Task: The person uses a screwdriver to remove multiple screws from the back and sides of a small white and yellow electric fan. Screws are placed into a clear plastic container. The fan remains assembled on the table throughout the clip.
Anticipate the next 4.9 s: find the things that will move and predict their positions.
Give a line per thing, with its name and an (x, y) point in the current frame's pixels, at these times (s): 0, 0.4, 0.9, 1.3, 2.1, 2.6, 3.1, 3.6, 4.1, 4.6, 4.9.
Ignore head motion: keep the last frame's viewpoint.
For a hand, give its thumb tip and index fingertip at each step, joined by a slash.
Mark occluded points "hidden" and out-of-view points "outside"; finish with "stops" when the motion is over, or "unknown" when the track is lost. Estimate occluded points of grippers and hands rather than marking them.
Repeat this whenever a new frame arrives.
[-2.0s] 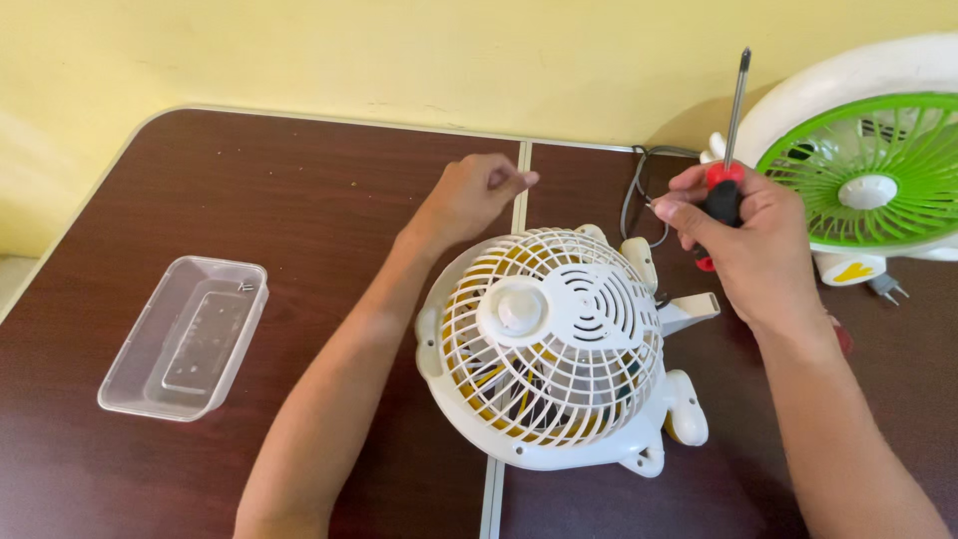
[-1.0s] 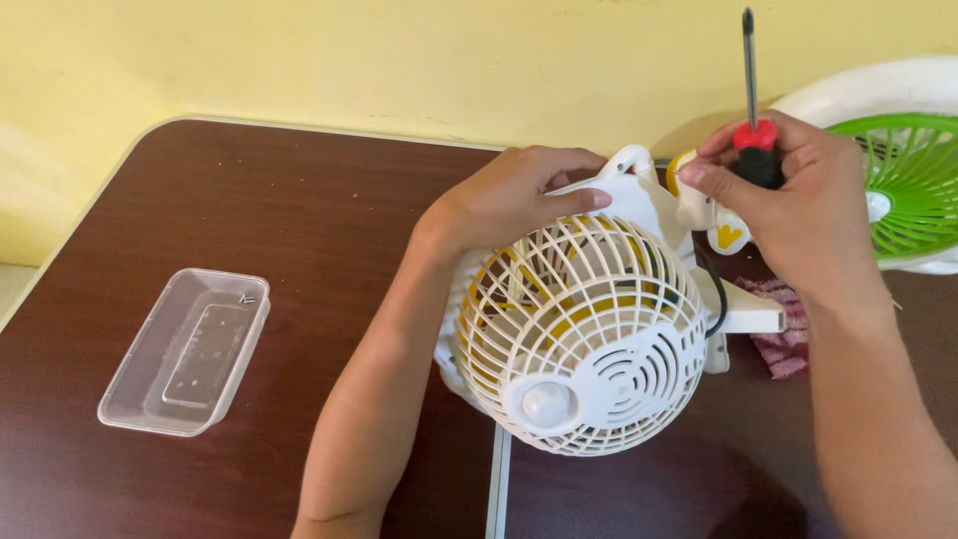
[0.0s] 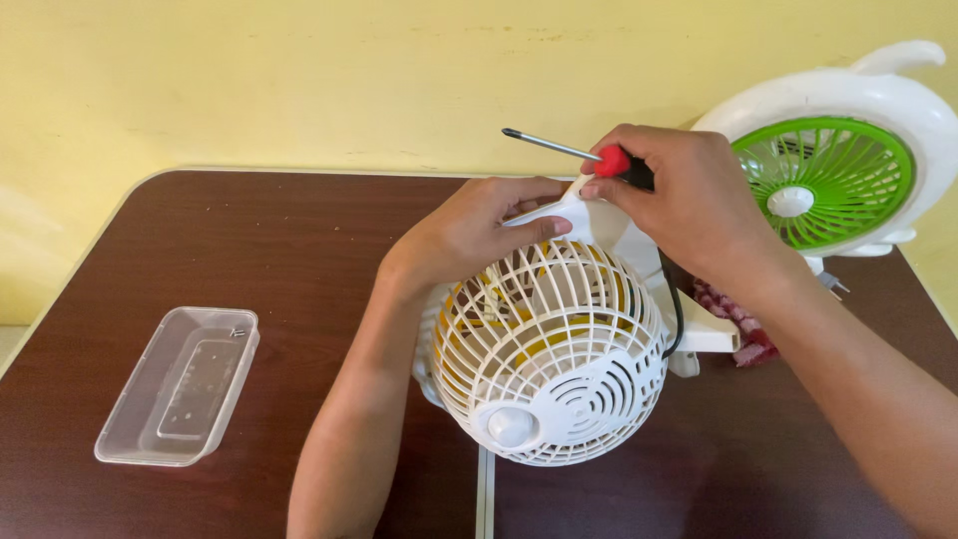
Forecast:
red and black screwdriver: (608, 160) (594, 176) (603, 168) (607, 166) (601, 168) (670, 134) (688, 177) (657, 181) (660, 182) (657, 187) (634, 199)
left hand: (570, 226)/(580, 199) (575, 231)/(587, 205) (578, 233)/(587, 208) (576, 234)/(587, 207) (575, 235)/(584, 223) (559, 231)/(570, 205) (560, 233)/(569, 207) (563, 235)/(569, 211) (559, 235)/(574, 207) (561, 236)/(572, 211) (564, 238)/(574, 218)
right hand: (586, 189)/(601, 167) (580, 205)/(581, 177) (588, 202)/(594, 181) (589, 204)/(598, 182) (581, 208)/(588, 192) (702, 175)/(725, 117) (718, 182)/(783, 141) (671, 194)/(726, 131) (684, 184)/(738, 136) (678, 204)/(736, 151) (640, 223)/(679, 163)

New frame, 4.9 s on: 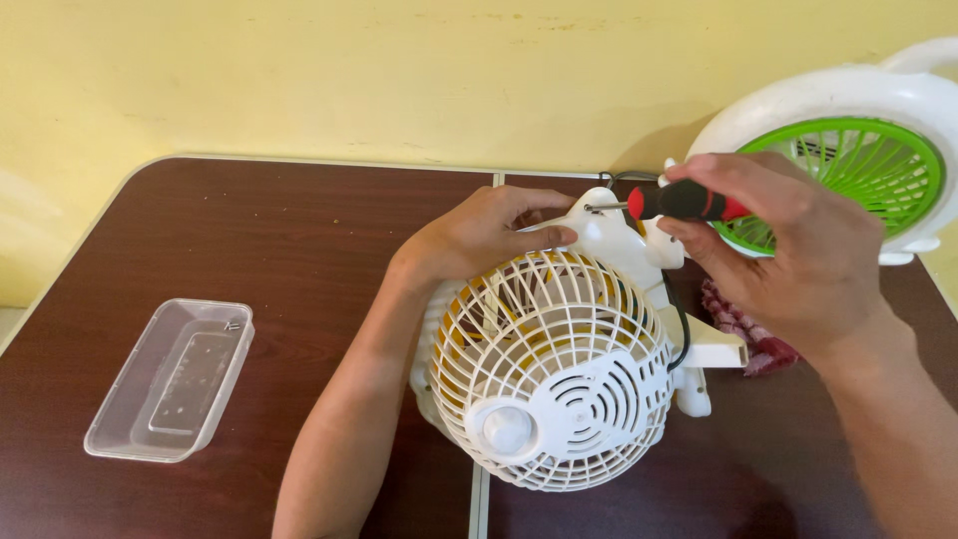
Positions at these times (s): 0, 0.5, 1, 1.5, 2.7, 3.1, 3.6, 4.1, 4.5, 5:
red and black screwdriver: (656, 202) (649, 204) (669, 202) (666, 220) (669, 227) (676, 221) (665, 223) (665, 218) (666, 214) (671, 205)
left hand: (577, 238)/(588, 218) (577, 238)/(588, 217) (579, 239)/(584, 217) (583, 239)/(589, 210) (590, 238)/(598, 206) (583, 235)/(591, 207) (578, 236)/(590, 202) stops
right hand: (660, 227)/(707, 165) (653, 228)/(681, 188) (705, 231)/(697, 183) (697, 261)/(718, 207) (704, 272)/(731, 210) (696, 261)/(738, 204) (679, 267)/(710, 210) (699, 278)/(717, 186) (690, 256)/(722, 156) (697, 238)/(738, 145)

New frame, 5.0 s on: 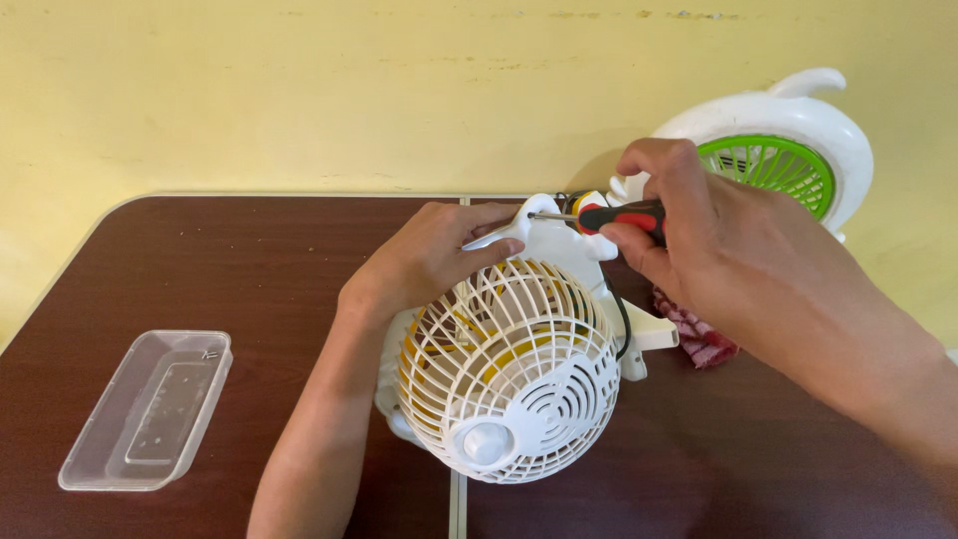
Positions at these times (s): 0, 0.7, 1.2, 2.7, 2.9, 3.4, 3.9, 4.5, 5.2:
red and black screwdriver: (596, 219) (599, 215) (585, 228) stops
right hand: (622, 246)/(644, 166) (639, 236)/(666, 160) (601, 263)/(618, 181) (610, 266)/(613, 173) (599, 261)/(614, 172) (578, 235)/(608, 174) (603, 255)/(619, 158) (608, 244)/(631, 148) (608, 261)/(615, 194)

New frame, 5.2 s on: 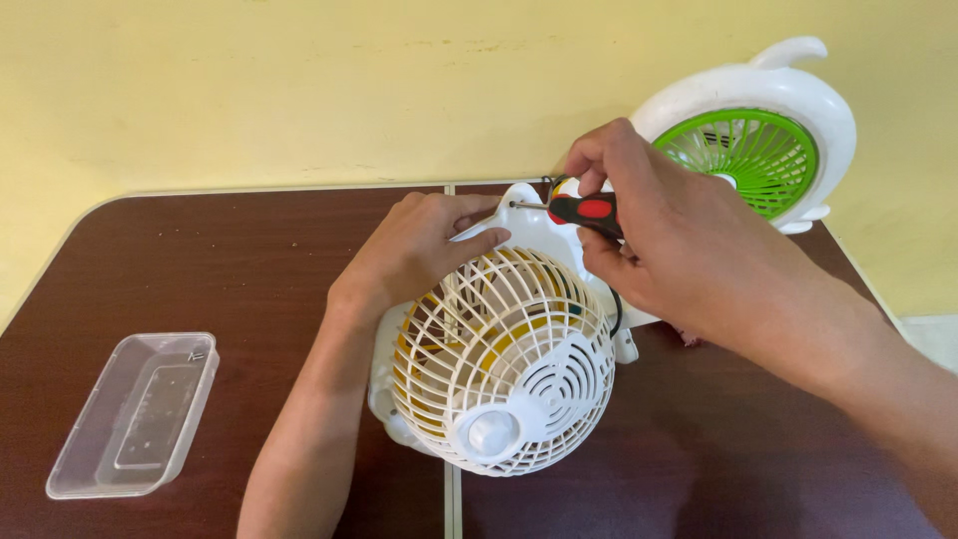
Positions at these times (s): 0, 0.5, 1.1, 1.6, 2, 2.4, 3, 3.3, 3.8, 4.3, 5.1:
red and black screwdriver: (567, 210) (564, 214) (569, 210) (568, 210) (572, 207) (642, 164) (547, 173) (545, 170) (554, 177) (588, 179) (627, 177)
left hand: (506, 237)/(506, 203) (503, 235)/(494, 226) (507, 236)/(499, 227) (505, 238)/(496, 228) (505, 235)/(495, 221) (499, 230)/(485, 227) (497, 229)/(521, 219) (507, 231)/(535, 219) (512, 214)/(527, 218) (498, 211)/(513, 220) (487, 221)/(503, 214)
right hand: (593, 241)/(598, 174) (583, 256)/(573, 186) (575, 217)/(590, 177) (587, 244)/(588, 169) (574, 210)/(594, 158) (643, 214)/(671, 188) (538, 214)/(569, 193) (539, 203)/(567, 183) (537, 214)/(566, 194) (566, 201)/(592, 190) (581, 241)/(618, 226)

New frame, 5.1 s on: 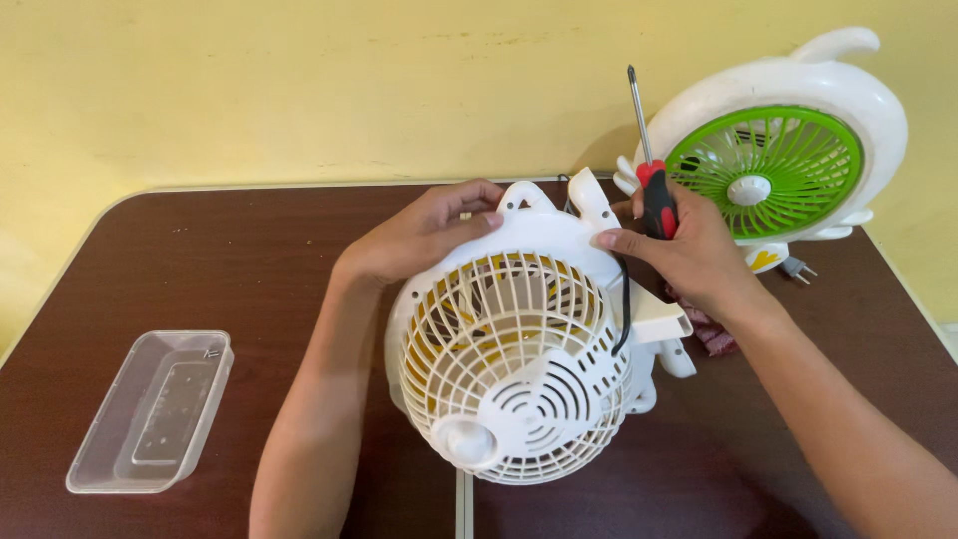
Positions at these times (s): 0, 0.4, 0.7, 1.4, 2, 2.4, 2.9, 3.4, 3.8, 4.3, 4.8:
white and yellow electric fan: (518, 344) (517, 342) (514, 336) (437, 405) (417, 432) (417, 422) (417, 423) (416, 420) (401, 427) (392, 407) (407, 405)
red and black screwdriver: (651, 175) (659, 178) (671, 174) (461, 168) (80, 339) (79, 336) (100, 336) (100, 311) (239, 227) (519, 190) (637, 250)
small metal screw: hidden hidden hidden hidden hidden hidden (88, 371) (70, 355) (166, 282) (439, 215) (551, 259)
left hand: (504, 223)/(521, 214) (515, 233)/(519, 234) (508, 227)/(518, 222) (387, 291)/(392, 314) (340, 328)/(366, 323) (345, 325)/(369, 316) (344, 326)/(368, 319) (343, 320)/(355, 347) (337, 320)/(355, 342) (358, 290)/(367, 300) (401, 291)/(406, 302)
right hand: (601, 243)/(641, 226) (604, 239)/(643, 225) (623, 231)/(647, 218) (478, 222)/(474, 166) (108, 332)/(96, 294) (93, 334)/(80, 302) (113, 332)/(104, 305) (118, 307)/(102, 272) (271, 202)/(275, 181) (575, 162)/(562, 185) (708, 234)/(683, 256)

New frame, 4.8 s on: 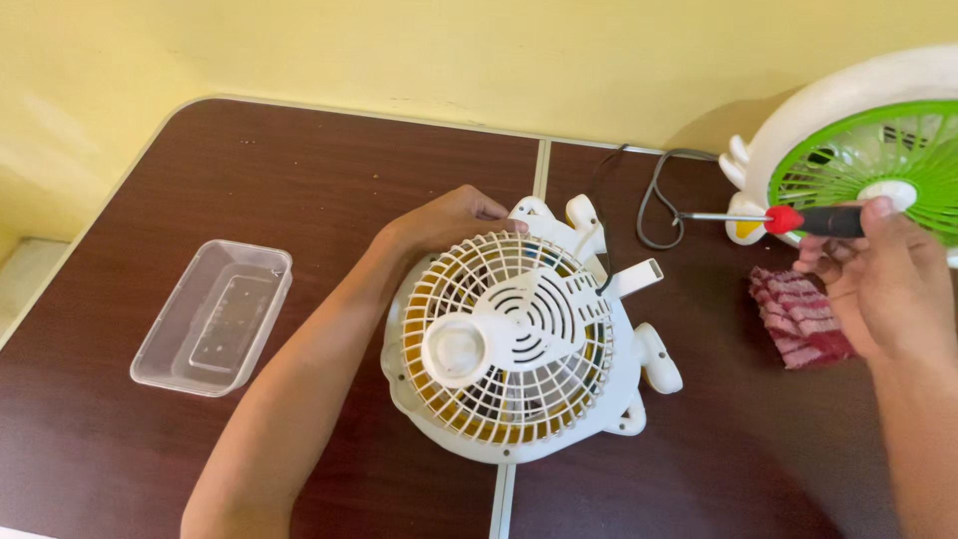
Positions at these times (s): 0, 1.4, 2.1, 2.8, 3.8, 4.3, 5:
white and yellow electric fan: (509, 341) (547, 278) (541, 280) stops
red and black screwdriver: (783, 220) (720, 336) (713, 342) (725, 341) (663, 390) (656, 395) (666, 343)
small metal screw: (675, 219) (631, 335) (631, 339) (633, 337) hidden hidden hidden
left hand: (523, 227)/(518, 241) (634, 253)/(628, 187) (614, 279)/(607, 221) (609, 276)/(603, 217) stops
right hand: (882, 211)/(842, 232) (780, 325)/(756, 325) (773, 331)/(750, 332) (790, 339)/(772, 331) (644, 375)/(655, 361) (642, 364)/(651, 351) (651, 355)/(648, 336)

